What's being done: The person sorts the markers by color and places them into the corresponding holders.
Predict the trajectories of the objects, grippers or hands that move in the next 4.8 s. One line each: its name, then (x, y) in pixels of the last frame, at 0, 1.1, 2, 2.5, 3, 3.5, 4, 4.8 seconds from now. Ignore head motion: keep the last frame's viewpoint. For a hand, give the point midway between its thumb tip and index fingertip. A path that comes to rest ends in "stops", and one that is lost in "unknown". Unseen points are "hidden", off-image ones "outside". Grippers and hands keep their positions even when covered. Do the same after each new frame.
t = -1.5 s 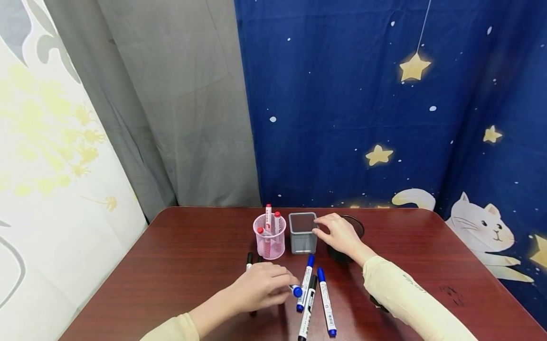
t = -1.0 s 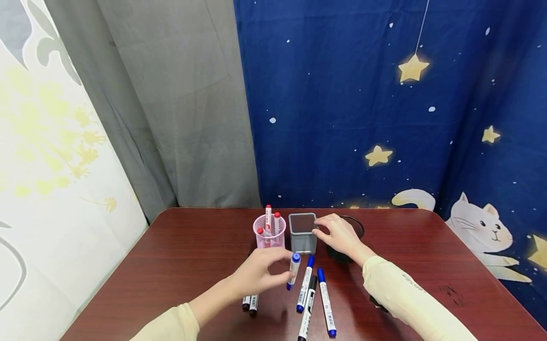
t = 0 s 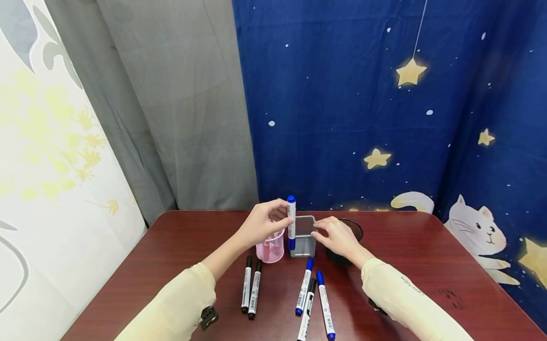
blue-capped white marker: (291, 223) (298, 203) (301, 237) stops
blue-capped white marker: (304, 287) (304, 287) (304, 287) (304, 287) (304, 287) (304, 287) (307, 287) (296, 296)
left hand: (288, 217) (294, 196) (290, 197) (300, 233) (297, 284) (295, 299) (297, 306) (297, 314)

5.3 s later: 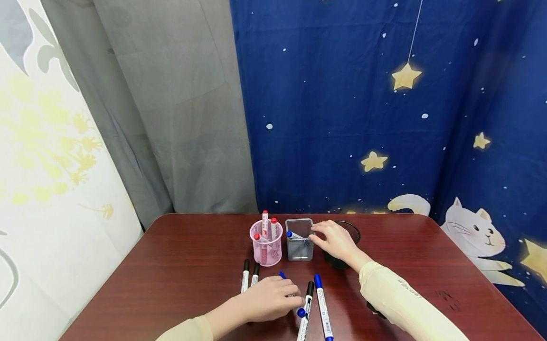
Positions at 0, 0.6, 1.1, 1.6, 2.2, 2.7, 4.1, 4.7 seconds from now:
blue-capped white marker: (291, 294) (292, 287) (288, 268) (285, 238) (286, 211) (292, 204) (296, 236) (296, 236)
left hand: (294, 305) (295, 288) (286, 260) (280, 227) (280, 199) (288, 193) (285, 203) (295, 245)

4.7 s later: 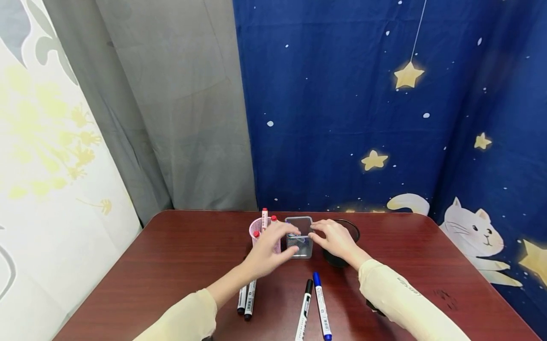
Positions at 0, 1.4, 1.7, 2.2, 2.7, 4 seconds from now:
blue-capped white marker: (322, 306) (322, 305) (315, 306) (313, 313) (303, 303) (297, 222)
black-capped white marker: (304, 313) (304, 313) (306, 289) (299, 288) (293, 308) (293, 308)
left hand: (295, 243) (319, 326) (313, 327) (314, 326) (307, 306) (294, 213)

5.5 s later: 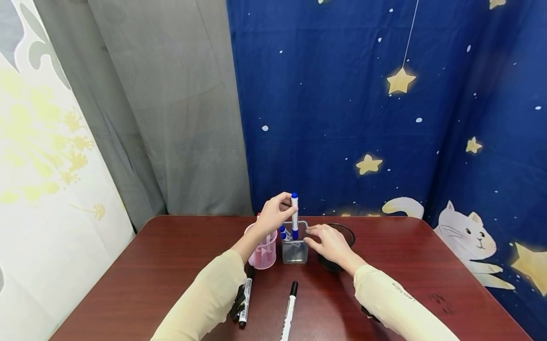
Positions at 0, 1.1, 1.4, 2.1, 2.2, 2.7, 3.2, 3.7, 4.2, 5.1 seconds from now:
blue-capped white marker: (295, 216) (296, 240) stops
black-capped white marker: (236, 292) (236, 292) (236, 292) (236, 292) (236, 292) (236, 292) (234, 292) (222, 301) (221, 301) (262, 282)
left hand: (292, 204) (278, 237) (270, 262) (249, 299) (245, 300) (227, 297) (228, 298) (220, 305) (217, 304) (262, 286)
right hand: (300, 236) (300, 236) (299, 236) (304, 233) (307, 231) (331, 230) (342, 238) stops

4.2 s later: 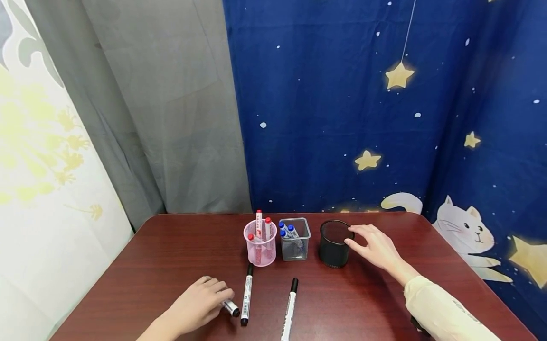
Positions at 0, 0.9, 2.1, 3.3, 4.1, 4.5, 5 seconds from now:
black-capped white marker: (222, 300) (265, 280) (314, 236) (330, 212) (330, 234) stops
left hand: (218, 303) (263, 284) (312, 234) (328, 206) (323, 203) (308, 223) (274, 266)

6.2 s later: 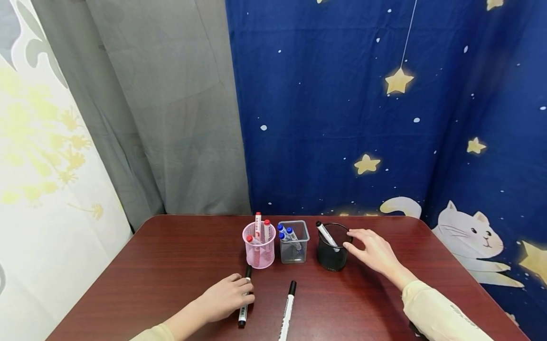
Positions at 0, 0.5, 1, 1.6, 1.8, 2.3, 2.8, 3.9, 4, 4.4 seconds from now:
black-capped white marker: (245, 297) (244, 302) (256, 312) (283, 311) (293, 304) (313, 283) (318, 252) (329, 218) stops
left hand: (241, 301) (240, 307) (254, 313) (281, 313) (293, 309) (311, 288) (316, 254) (327, 214) stops

